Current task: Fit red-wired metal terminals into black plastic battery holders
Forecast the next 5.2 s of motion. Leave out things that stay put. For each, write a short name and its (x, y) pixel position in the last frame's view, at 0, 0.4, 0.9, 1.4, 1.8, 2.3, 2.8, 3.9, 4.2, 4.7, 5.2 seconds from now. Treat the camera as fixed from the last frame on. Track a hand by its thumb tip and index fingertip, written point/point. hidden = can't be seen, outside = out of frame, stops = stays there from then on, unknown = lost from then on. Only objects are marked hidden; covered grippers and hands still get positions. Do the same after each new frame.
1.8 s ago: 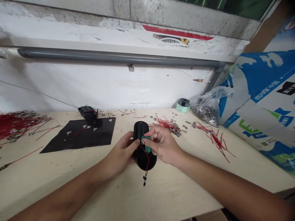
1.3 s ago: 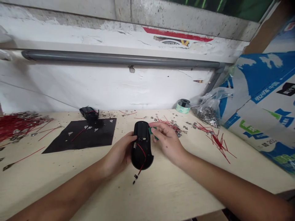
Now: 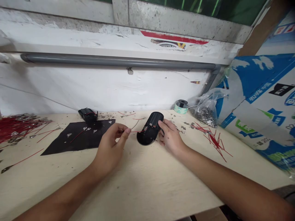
black plastic battery holder with red lead: (150, 128) (150, 132) (147, 143) (148, 143) (150, 141) (148, 141) (144, 149) (136, 142) stops
small green pressing tool: hidden hidden hidden hidden hidden hidden hidden (169, 127) (172, 122) (166, 131) (160, 130)
short red wire with metal terminal: hidden hidden hidden hidden hidden hidden hidden hidden (161, 123) (153, 128) (136, 152)
left hand: (131, 129)/(129, 133) (129, 131)/(129, 129) (143, 146)/(147, 140) (145, 150)/(151, 146) (144, 152)/(154, 144) (137, 138)/(141, 127) (146, 141)/(146, 137) (135, 136)/(131, 132) (135, 136)/(131, 132) (136, 134)/(136, 128) (140, 135)/(143, 138)
right hand: (156, 120)/(161, 126) (155, 122)/(161, 128) (152, 128)/(153, 136) (155, 127)/(153, 134) (157, 126)/(153, 129) (157, 125)/(151, 125) (150, 130)/(147, 136) (168, 127)/(164, 126) (165, 122)/(164, 123) (154, 128)/(154, 128) (144, 148)/(134, 146)

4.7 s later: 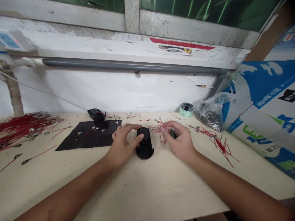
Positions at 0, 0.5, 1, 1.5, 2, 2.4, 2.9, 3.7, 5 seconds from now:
small green pressing tool: (172, 133) (167, 132) (162, 132) (156, 136) (155, 136) (155, 136) (154, 136) (157, 140) (155, 137)
short red wire with metal terminal: (160, 130) (143, 152) (142, 139) (149, 141) (148, 142) (149, 143) (148, 143) hidden (150, 143)
left hand: (143, 135)/(142, 129) (148, 135)/(150, 138) (142, 135)/(144, 132) (147, 142)/(150, 130) (147, 142)/(150, 146) (148, 143)/(149, 150) (148, 143)/(149, 149) (150, 145)/(151, 149) (148, 144)/(150, 148)
right hand: (161, 129)/(161, 129) (151, 149)/(141, 146) (158, 134)/(155, 130) (152, 136)/(151, 142) (151, 137)/(155, 145) (152, 136)/(154, 145) (150, 137)/(153, 144) (150, 139)/(153, 147) (152, 137)/(154, 144)

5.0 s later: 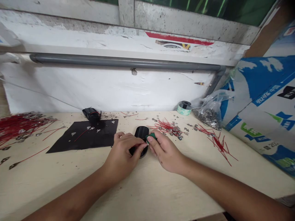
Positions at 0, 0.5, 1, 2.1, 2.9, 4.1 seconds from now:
black plastic battery holder with red lead: (140, 141) (140, 140) (139, 142) (148, 151) (148, 146) (148, 152)
small green pressing tool: (152, 137) (152, 138) (164, 130) (159, 132) stops
short red wire with metal terminal: (147, 143) (140, 137) (134, 132) (144, 144) (143, 148) (144, 145)
left hand: (145, 144)/(147, 148) (145, 144)/(148, 151) (135, 132)/(135, 136) (143, 142)/(146, 146) (142, 138)/(135, 120) (145, 144)/(148, 149)
right hand: (148, 137)/(151, 145) (148, 138)/(151, 147) (158, 127)/(154, 128) (148, 134)/(157, 145) (151, 130)/(156, 141) (149, 134)/(155, 145)

